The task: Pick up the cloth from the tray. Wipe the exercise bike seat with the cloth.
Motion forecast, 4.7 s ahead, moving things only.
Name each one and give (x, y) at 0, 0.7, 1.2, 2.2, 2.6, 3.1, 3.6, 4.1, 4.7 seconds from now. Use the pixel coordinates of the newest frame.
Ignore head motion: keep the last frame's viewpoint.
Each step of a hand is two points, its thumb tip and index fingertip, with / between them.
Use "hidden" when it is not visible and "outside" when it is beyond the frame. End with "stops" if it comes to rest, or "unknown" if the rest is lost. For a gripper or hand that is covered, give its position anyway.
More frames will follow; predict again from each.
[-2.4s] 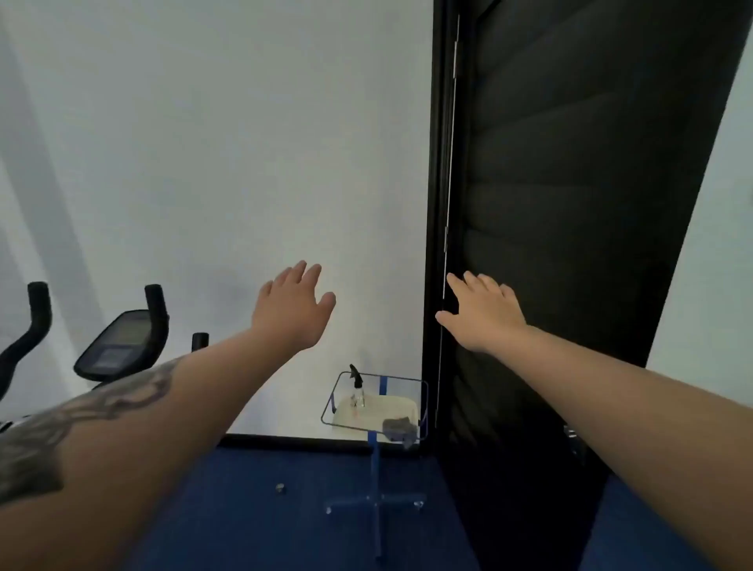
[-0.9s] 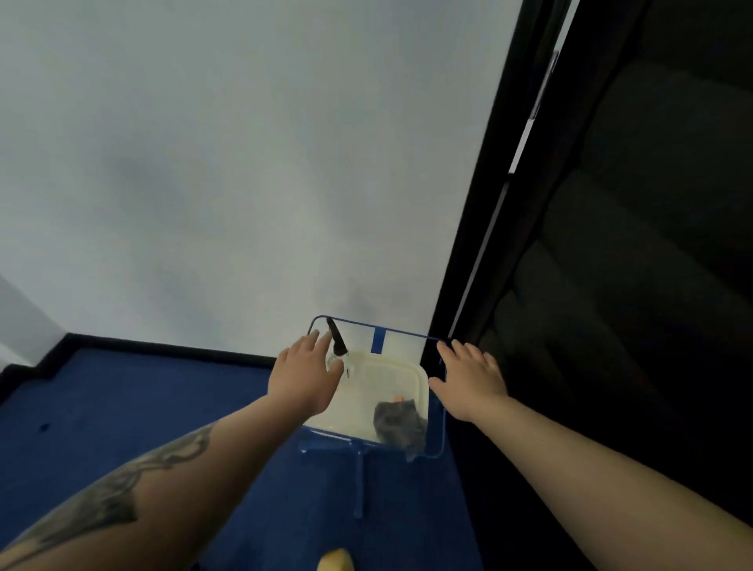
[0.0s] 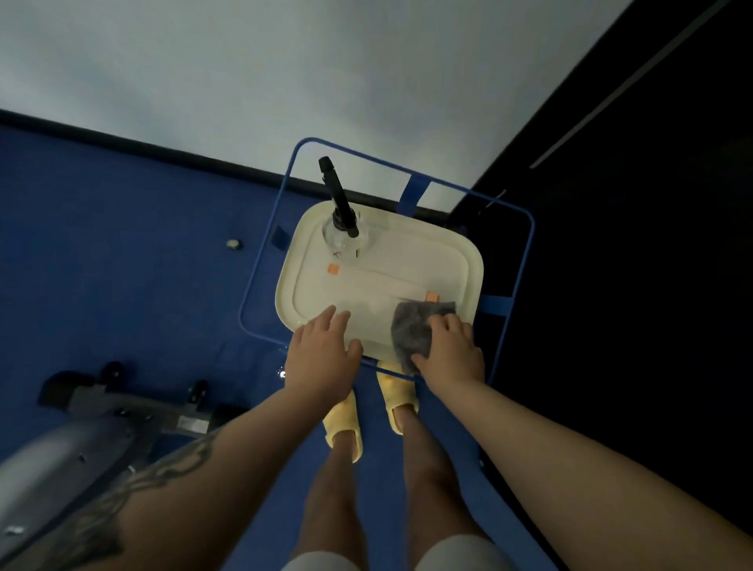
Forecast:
gray cloth: (415, 328) (409, 337) (359, 322) hidden hidden hidden hidden hidden hidden
left hand: (355, 334)/(345, 305) (347, 340)/(338, 309) (207, 339)/(185, 259) unknown
right hand: (414, 352)/(429, 321) (427, 344)/(427, 337) (375, 329)/(384, 315) unknown

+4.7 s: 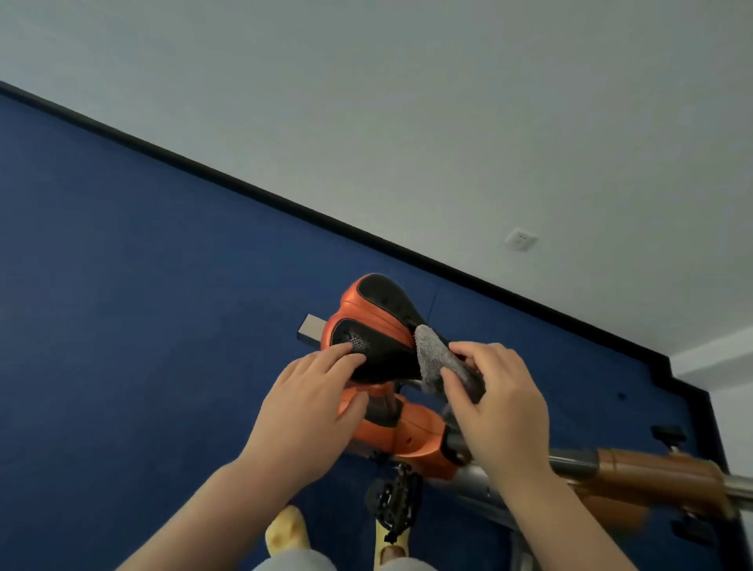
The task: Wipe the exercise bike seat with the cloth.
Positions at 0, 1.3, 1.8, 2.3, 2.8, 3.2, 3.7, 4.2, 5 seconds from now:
gray cloth: (440, 361) (382, 343) (363, 344) (370, 342) (350, 339) (367, 347) (467, 367) (444, 349) (388, 301)
left hand: (365, 387)/(368, 347) (366, 395)/(345, 339) (358, 394)/(340, 339) (342, 393)/(323, 342) (343, 397)/(324, 345) (337, 387)/(342, 333) (402, 345)/(378, 299) (407, 346)/(378, 300) (361, 307)/(355, 283)
right hand: (447, 373)/(451, 352) (395, 370)/(382, 338) (375, 369)/(362, 336) (383, 372)/(367, 339) (358, 358)/(345, 322) (381, 374)/(366, 338) (471, 386)/(472, 351) (450, 349)/(450, 322) (390, 305)/(390, 268)

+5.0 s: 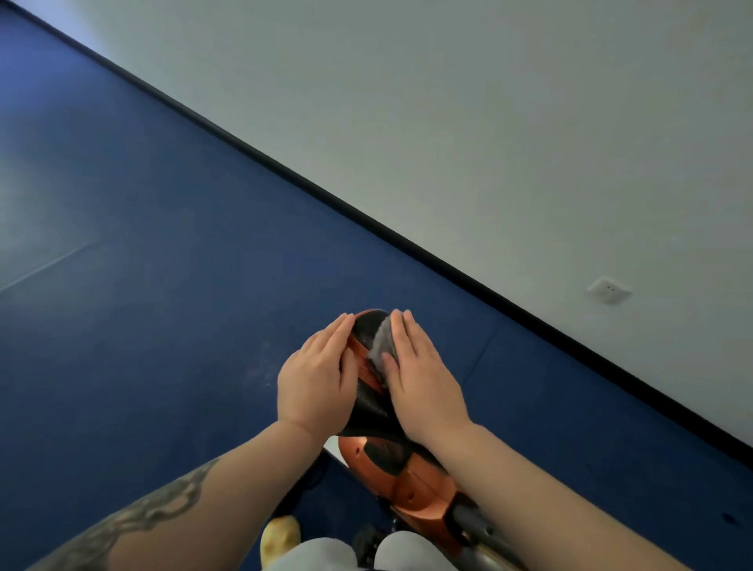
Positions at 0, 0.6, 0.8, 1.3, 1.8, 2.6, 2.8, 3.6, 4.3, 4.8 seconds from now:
gray cloth: (384, 345) (376, 343) (370, 333) (363, 321) (359, 322) (371, 325) (413, 386) (452, 444) (446, 430) (410, 398)
left hand: (348, 347)/(353, 317) (345, 351)/(340, 322) (337, 351)/(339, 320) (338, 349)/(346, 325) (340, 352)/(348, 325) (346, 355)/(355, 319) (359, 358)/(373, 320) (377, 375)/(393, 340) (375, 374)/(389, 339) (351, 380)/(351, 338)
right hand: (384, 351)/(395, 308) (379, 364)/(372, 320) (374, 341)/(368, 303) (361, 311)/(363, 294) (366, 314)/(359, 298) (373, 316)/(379, 292) (412, 387)/(423, 352) (462, 451)/(462, 419) (459, 422)/(461, 417) (415, 401)/(427, 359)

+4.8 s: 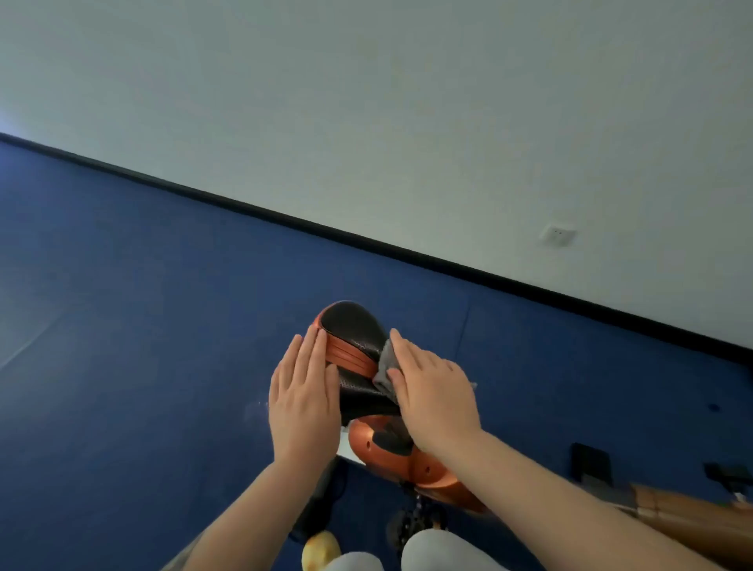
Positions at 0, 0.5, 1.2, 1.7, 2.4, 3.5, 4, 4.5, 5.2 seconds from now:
gray cloth: (387, 367) (346, 335) (311, 331) (317, 324) (361, 321) (402, 368) (405, 361) (425, 365) (446, 383)
left hand: (328, 366)/(320, 330) (321, 381)/(301, 342) (323, 384)/(295, 347) (319, 387)/(299, 342) (339, 334)/(342, 301) (335, 335)/(349, 305) (340, 339)/(352, 309) (370, 333)/(387, 330) (372, 330)/(389, 329)
right hand: (391, 368)/(394, 330) (350, 354)/(332, 315) (310, 317)/(303, 314) (309, 311)/(309, 311) (362, 297)/(359, 297) (410, 355)/(409, 354) (418, 353)/(418, 365) (441, 357)/(436, 382) (466, 384)/(462, 382)

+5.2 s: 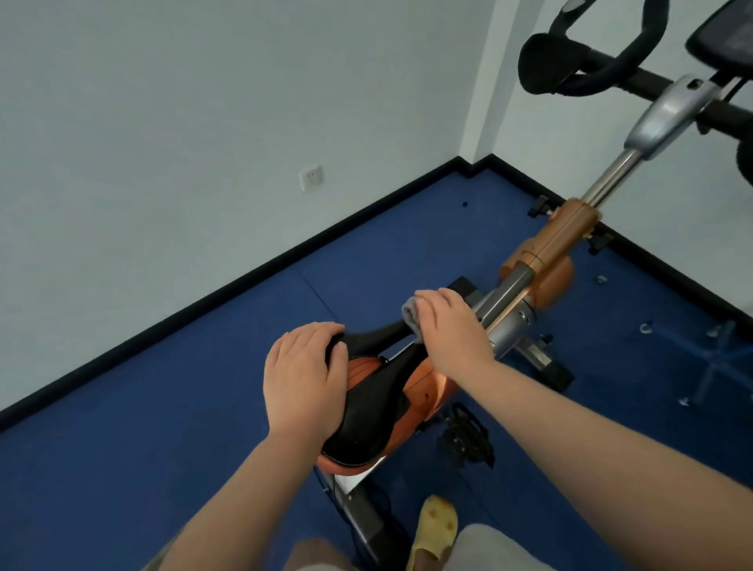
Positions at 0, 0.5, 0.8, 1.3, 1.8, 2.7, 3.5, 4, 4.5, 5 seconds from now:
gray cloth: (412, 317) (429, 312) (396, 372) (361, 409) (362, 424) (367, 432) (328, 438) (287, 394) (320, 424) (359, 427)
left hand: (337, 342)/(344, 329) (344, 325)/(344, 334) (344, 337)/(369, 332) (343, 337)/(368, 330) (342, 336)/(365, 333) (355, 361)/(397, 354) (352, 357)/(384, 365) (351, 357)/(388, 369) (359, 372)/(399, 366) (359, 353)/(395, 337)
right hand: (427, 300)/(417, 305) (444, 295)/(463, 289) (400, 363)/(437, 352) (351, 408)/(409, 380) (368, 420)/(407, 398) (371, 437)/(405, 424) (322, 427)/(368, 480) (291, 365)/(292, 436) (317, 389)/(331, 467) (332, 401)/(389, 426)

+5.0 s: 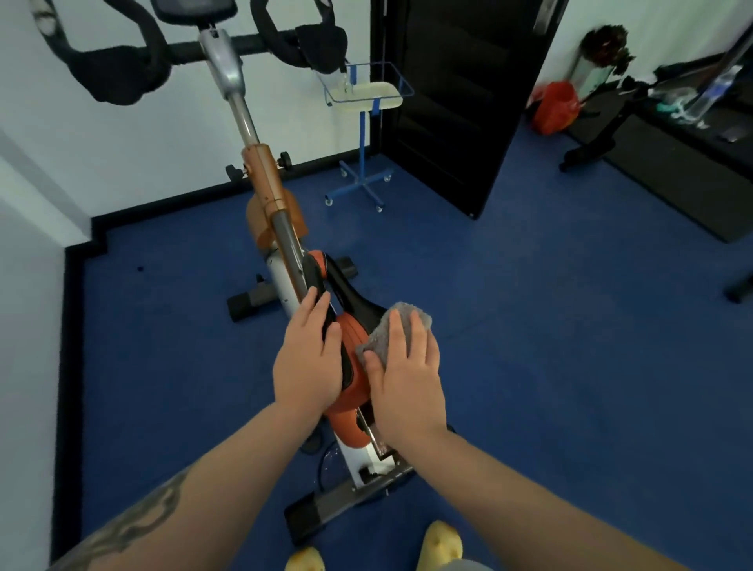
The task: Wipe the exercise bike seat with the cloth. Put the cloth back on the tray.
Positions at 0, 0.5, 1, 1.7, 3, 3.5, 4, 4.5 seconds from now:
gray cloth: (394, 330) (379, 320) (402, 326) (649, 217) (526, 58) (484, 29) (421, 19) (392, 49)
left hand: (334, 317)/(329, 286) (331, 332)/(322, 300) (350, 334)/(345, 305) (563, 265)/(548, 247) (489, 84)/(477, 81) (453, 38)/(443, 37) (388, 25)/(382, 25) (367, 51)/(364, 55)
right hand: (368, 350)/(398, 307) (364, 354)/(361, 312) (406, 339)/(409, 336) (657, 230)/(658, 232) (530, 60)/(526, 61) (486, 30)/(484, 33) (424, 22)/(423, 23) (393, 49)/(394, 52)

